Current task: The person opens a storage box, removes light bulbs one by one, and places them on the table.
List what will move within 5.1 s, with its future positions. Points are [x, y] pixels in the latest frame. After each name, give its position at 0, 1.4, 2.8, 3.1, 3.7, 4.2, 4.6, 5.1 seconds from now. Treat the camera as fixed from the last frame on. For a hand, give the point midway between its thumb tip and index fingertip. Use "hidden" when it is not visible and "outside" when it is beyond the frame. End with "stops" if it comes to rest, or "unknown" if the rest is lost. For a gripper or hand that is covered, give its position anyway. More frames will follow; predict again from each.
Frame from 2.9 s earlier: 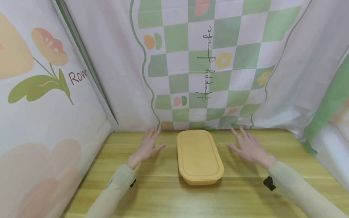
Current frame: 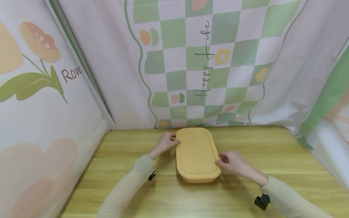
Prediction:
yellow box lid: [197, 152] [196, 149] [168, 147] [164, 149] [149, 149] [138, 153] [133, 155] [133, 159]
left hand: [188, 140] [185, 135] [160, 136] [155, 136] [141, 135] [132, 139] [128, 141] [128, 146]
right hand: [223, 162] [223, 159] [195, 153] [191, 153] [176, 156] [164, 162] [159, 164] [157, 168]

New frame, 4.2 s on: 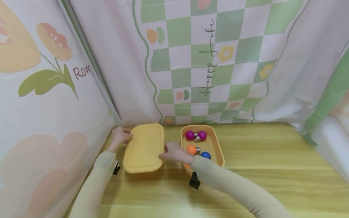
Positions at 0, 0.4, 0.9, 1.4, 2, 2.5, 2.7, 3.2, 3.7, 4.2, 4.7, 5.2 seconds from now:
yellow box lid: [145, 148] [140, 150] [140, 153] stops
left hand: [138, 134] [135, 137] [135, 142] [136, 142] [136, 142] [137, 143] [137, 143] [136, 143] [142, 135] [156, 130] [172, 131] [184, 139]
right hand: [170, 156] [164, 159] [162, 163] [164, 163] [164, 162] [163, 162] [163, 161] [163, 163] [165, 152] [176, 146] [192, 145] [204, 151]

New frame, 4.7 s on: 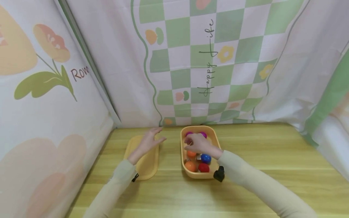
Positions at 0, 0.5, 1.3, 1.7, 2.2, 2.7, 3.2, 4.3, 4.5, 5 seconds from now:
blue light bulb: [206, 159] [206, 159] [204, 158] [204, 158] [205, 155] [211, 146] [222, 136] [240, 140] stops
left hand: [172, 133] [184, 140] [193, 150] stops
right hand: [193, 146] [204, 152] [211, 158] [211, 158] [212, 156] [217, 147] [227, 137] [247, 140] stops

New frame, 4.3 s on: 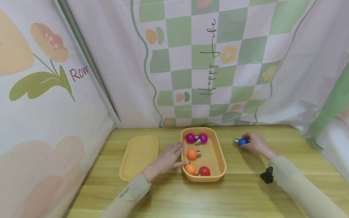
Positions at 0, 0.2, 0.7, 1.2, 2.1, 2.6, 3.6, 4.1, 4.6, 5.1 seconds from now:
right hand: [249, 142] [250, 143] [250, 143] [250, 143] [251, 141] [247, 141] [221, 156] [212, 163] [211, 171] [210, 172]

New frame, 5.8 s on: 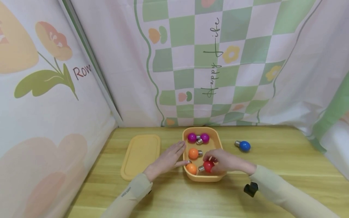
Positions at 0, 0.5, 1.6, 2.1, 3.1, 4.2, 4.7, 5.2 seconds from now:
red light bulb: [208, 166] [215, 156] [237, 140] [247, 137] [256, 141] [255, 145] stops
right hand: [214, 167] [220, 156] [243, 140] [254, 137] [263, 140] [262, 143] stops

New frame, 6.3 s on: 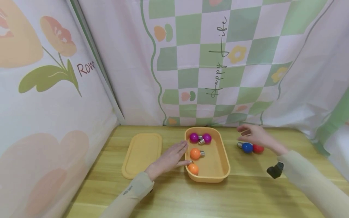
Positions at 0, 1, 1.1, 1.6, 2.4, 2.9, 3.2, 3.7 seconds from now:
purple light bulb: [207, 138] [207, 138] [207, 138] [207, 139] [206, 143] [204, 144] [203, 145] [205, 142]
right hand: [244, 135] [216, 132] [215, 133] [212, 135] [214, 142] [213, 146] [211, 147] [213, 142]

